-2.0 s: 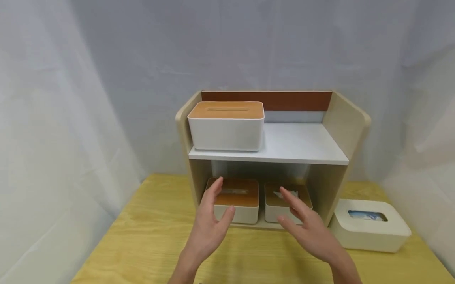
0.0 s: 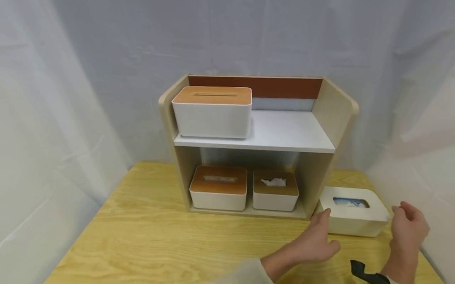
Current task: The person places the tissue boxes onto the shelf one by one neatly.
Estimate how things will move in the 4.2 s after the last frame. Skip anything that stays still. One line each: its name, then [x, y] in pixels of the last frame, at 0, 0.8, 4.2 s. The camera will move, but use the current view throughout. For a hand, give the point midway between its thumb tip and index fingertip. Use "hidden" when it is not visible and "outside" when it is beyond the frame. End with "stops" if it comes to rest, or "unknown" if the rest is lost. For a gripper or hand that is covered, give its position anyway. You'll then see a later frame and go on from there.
cream tissue box with blue pack inside: [352, 211] [353, 210] [382, 207]
left hand: [325, 223] [319, 214] [341, 233]
right hand: [384, 200] [375, 209] [401, 216]

